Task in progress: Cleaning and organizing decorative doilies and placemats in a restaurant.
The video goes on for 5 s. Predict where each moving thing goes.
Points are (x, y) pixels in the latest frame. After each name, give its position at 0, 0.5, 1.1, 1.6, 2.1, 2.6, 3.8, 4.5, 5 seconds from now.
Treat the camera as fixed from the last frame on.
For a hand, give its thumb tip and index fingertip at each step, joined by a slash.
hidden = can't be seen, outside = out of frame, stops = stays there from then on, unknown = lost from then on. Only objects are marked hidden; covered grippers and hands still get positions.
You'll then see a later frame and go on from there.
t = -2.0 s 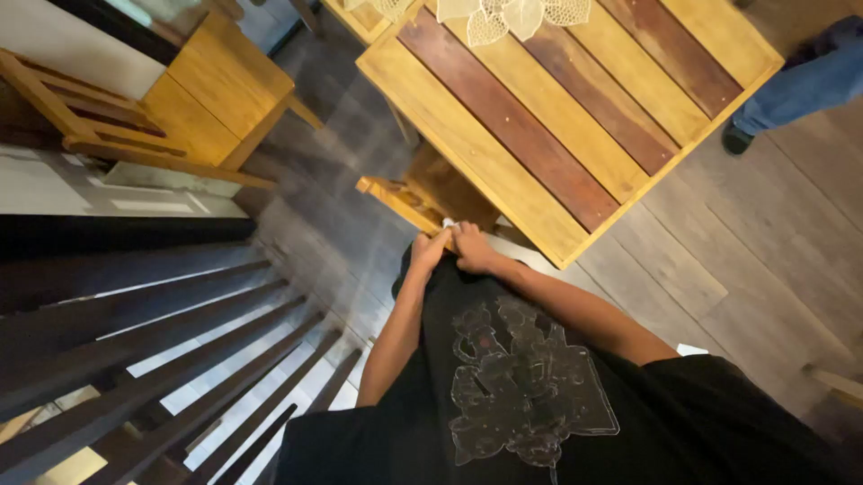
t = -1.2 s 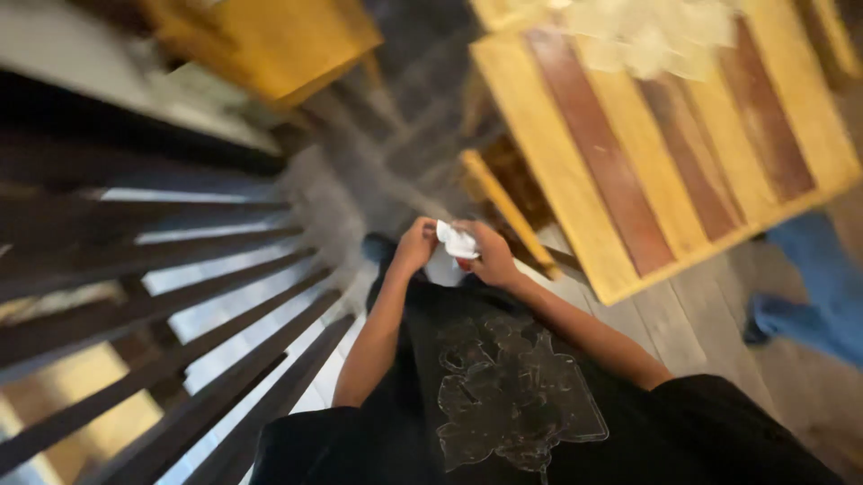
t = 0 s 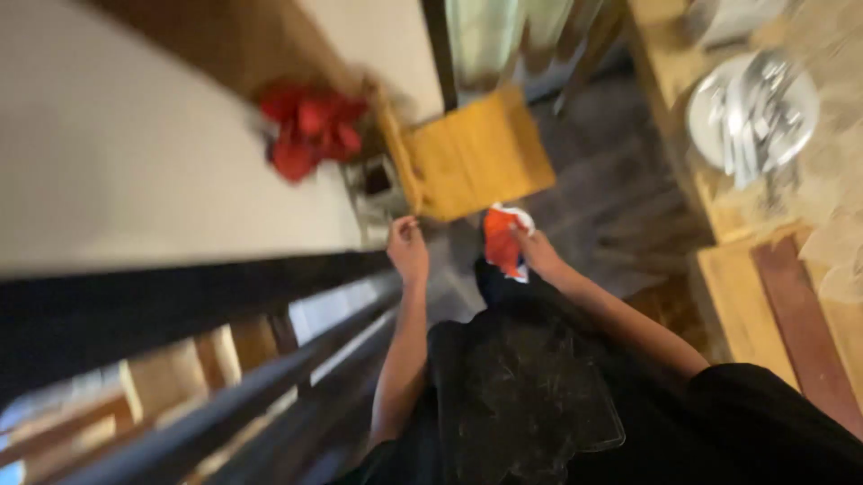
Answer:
wooden chair with yellow plank seat: (458, 159) (425, 106) (464, 111) (539, 149) (584, 178) (638, 164) (668, 91) (644, 136) (644, 136)
round orange and white cloth with dark blue trim: (507, 241) (487, 187) (502, 196) (498, 165) (558, 157) (640, 82) (638, 67) (612, 148) (637, 72)
left hand: (412, 221)/(409, 215) (401, 149)/(364, 133) (458, 160)/(439, 148) (494, 176)/(483, 161) (569, 134)/(561, 122) (624, 123)/(615, 115) (649, 49)/(634, 49) (616, 137)/(631, 106) (635, 135)/(639, 113)
right hand: (516, 220)/(507, 222) (490, 175)/(479, 183) (512, 184)/(502, 191) (494, 175)/(482, 186) (550, 168)/(558, 162) (632, 100)/(639, 85) (622, 84)/(624, 71) (601, 171)/(601, 164) (601, 114)/(609, 85)

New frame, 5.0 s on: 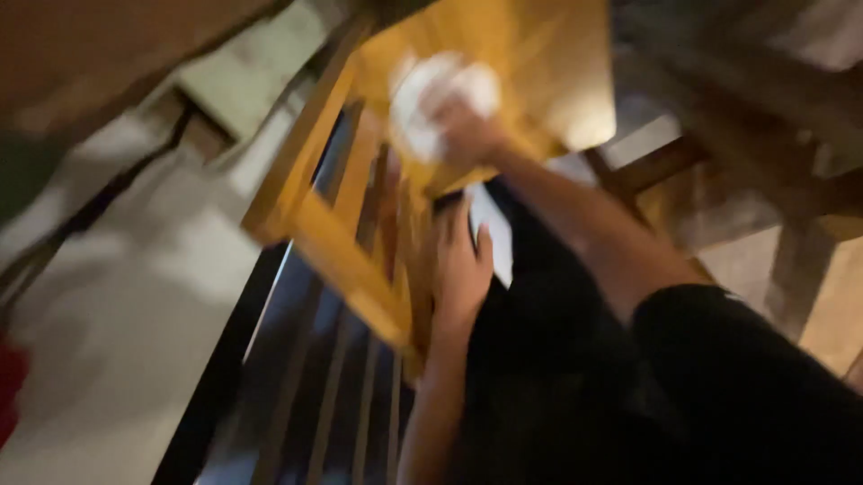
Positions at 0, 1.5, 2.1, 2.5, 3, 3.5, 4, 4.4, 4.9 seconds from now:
wooden chair with yellow plank seat: (431, 128) (431, 128) (431, 128) (431, 128) (431, 128) (443, 215) (446, 178) (426, 177) (393, 163)
round orange and white cloth with dark blue trim: (442, 104) (438, 292) (459, 224) (475, 205) (427, 270) (424, 290) (410, 238) (401, 237) (395, 205)
left hand: (489, 224)/(472, 196) (465, 329)/(460, 298) (489, 264)/(483, 227) (483, 250)/(475, 224) (404, 265)/(379, 240) (384, 232)/(343, 207) (397, 196)/(394, 185) (384, 189)/(381, 181) (372, 171)/(373, 174)
right hand: (455, 164)/(432, 141) (419, 312)/(429, 275) (437, 258)/(432, 222) (462, 202)/(472, 201) (421, 265)/(419, 261) (411, 302)/(418, 293) (397, 268)/(418, 227) (391, 265)/(407, 226) (392, 228)/(402, 200)

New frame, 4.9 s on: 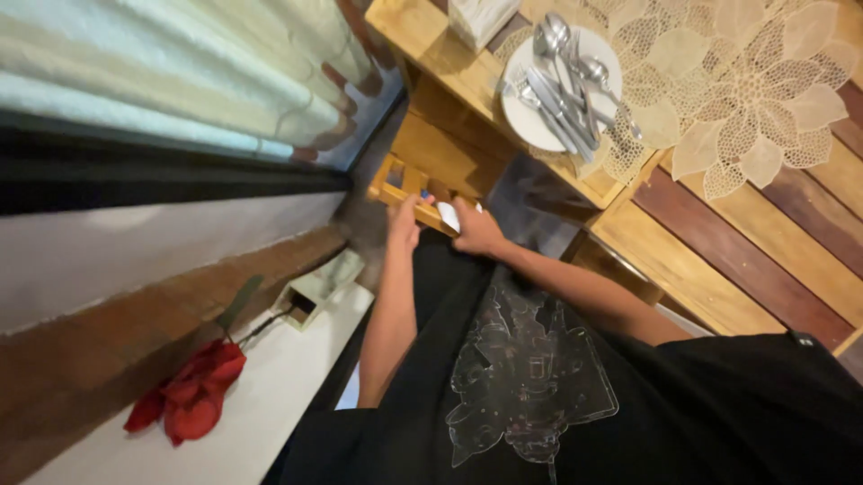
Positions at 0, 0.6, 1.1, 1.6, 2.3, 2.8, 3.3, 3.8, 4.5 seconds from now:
wooden chair with yellow plank seat: (438, 164) (418, 182) (390, 151) outside stops
round orange and white cloth with dark blue trim: (449, 216) (439, 205) (442, 181) (482, 140) (457, 220) (473, 209) (501, 193) (494, 169) (522, 153)
left hand: (416, 195)/(418, 198) (409, 186)/(406, 187) (374, 153)/(340, 153) (407, 174)/(398, 159) (408, 142)/(411, 134) (467, 186)/(472, 182) (492, 158)/(485, 169) (474, 140)/(478, 144) (501, 125)/(502, 131)
right hand: (454, 238)/(454, 208) (430, 224)/(441, 198) (451, 190)/(441, 164) (495, 133)/(489, 122) (471, 215)/(456, 195) (497, 206)/(498, 191) (530, 195)/(517, 208) (526, 171)/(519, 177) (552, 152)/(547, 158)

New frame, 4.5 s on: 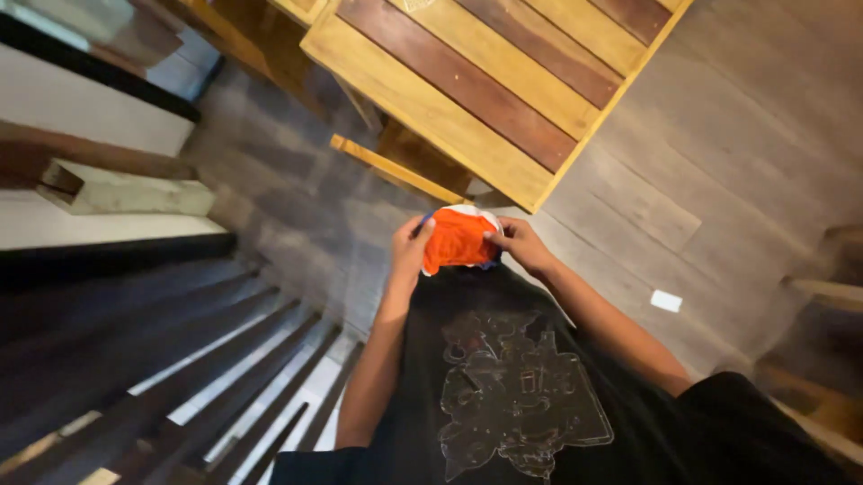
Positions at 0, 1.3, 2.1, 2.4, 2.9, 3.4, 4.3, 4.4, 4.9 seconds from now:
round orange and white cloth with dark blue trim: (460, 240) (426, 224) (405, 346) (382, 337) (370, 247) (319, 142) (208, 1) outside outside
left hand: (432, 222)/(437, 223) (400, 243)/(407, 239) (385, 349)/(385, 346) (365, 342)/(369, 338) (352, 247)/(359, 242) (297, 143)/(300, 135) outside outside outside
right hand: (486, 233)/(484, 236) (426, 198)/(429, 197) (407, 323)/(410, 323) (376, 310)/(381, 312) (374, 225)/(381, 228) (320, 114)/(328, 116) outside outside outside

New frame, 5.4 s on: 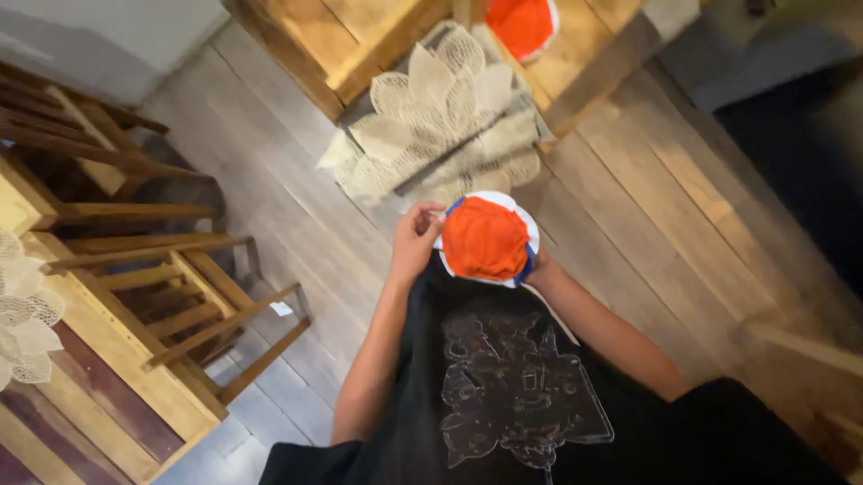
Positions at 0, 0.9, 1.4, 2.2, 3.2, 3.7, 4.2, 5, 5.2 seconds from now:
round orange and white cloth with dark blue trim: (487, 238) (532, 194) (566, 151) (548, 240) (418, 355) (380, 448) (353, 309) (338, 109) (331, 95)
round orange and white cloth with light blue patch: (520, 24) (520, 24) (495, 57) (469, 139) (357, 379) outside outside stops
left hand: (441, 220)/(443, 210) (462, 131)/(465, 132) (491, 120)/(493, 110) (462, 177)/(457, 176) (379, 359)/(381, 356) (302, 476)/outside (316, 287)/(335, 277) (297, 151)/(306, 151) (272, 117)/(267, 110)
right hand: (507, 209)/(469, 211) (546, 165)/(525, 165) (572, 135)/(560, 141) (541, 223)/(534, 229) (394, 352)/(391, 349) (355, 444)/(355, 445) (356, 275)/(335, 284) (311, 109)/(315, 98) (294, 93)/(308, 83)

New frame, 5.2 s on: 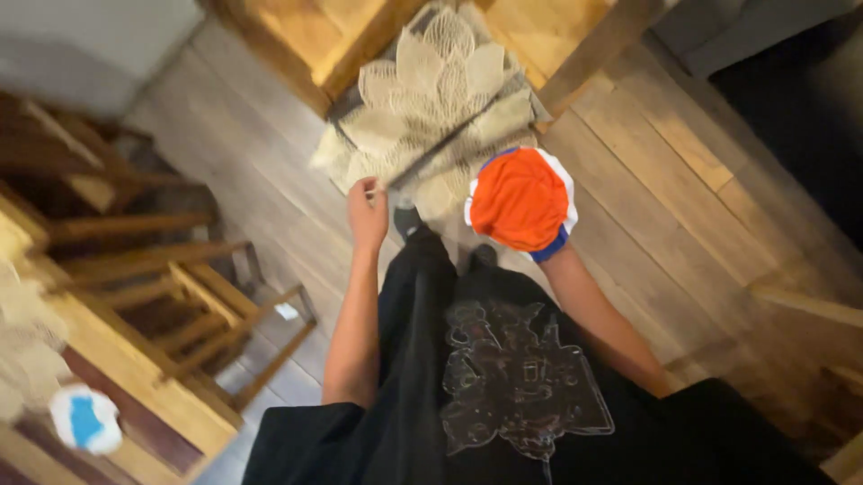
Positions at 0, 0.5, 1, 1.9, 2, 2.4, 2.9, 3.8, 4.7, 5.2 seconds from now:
round orange and white cloth with dark blue trim: (520, 201) (498, 126) (445, 92) (450, 143) (430, 157) (457, 119) (431, 125) (447, 105) (430, 124) (494, 134)
cream lace leaf-pattern doily: (431, 115) (431, 115) (431, 115) (431, 115) (431, 115) (431, 115) (431, 115) (431, 115) (456, 131) (492, 153)
left hand: (382, 188)/(372, 179) (390, 179)/(365, 153) (422, 192)/(393, 143) (406, 168)/(376, 139) (402, 170)/(378, 139) (398, 174)/(387, 139) (402, 170)/(387, 140) (408, 176)/(402, 144) (403, 161)/(403, 147) (418, 201)/(422, 185)
right hand: (480, 204)/(482, 183) (519, 124)/(499, 107) (428, 125)/(427, 86) (432, 158)/(429, 135) (422, 178)/(405, 156) (446, 137)/(450, 101) (423, 140)/(426, 110) (430, 152)/(437, 118) (426, 178)/(420, 136) (479, 171)/(487, 142)

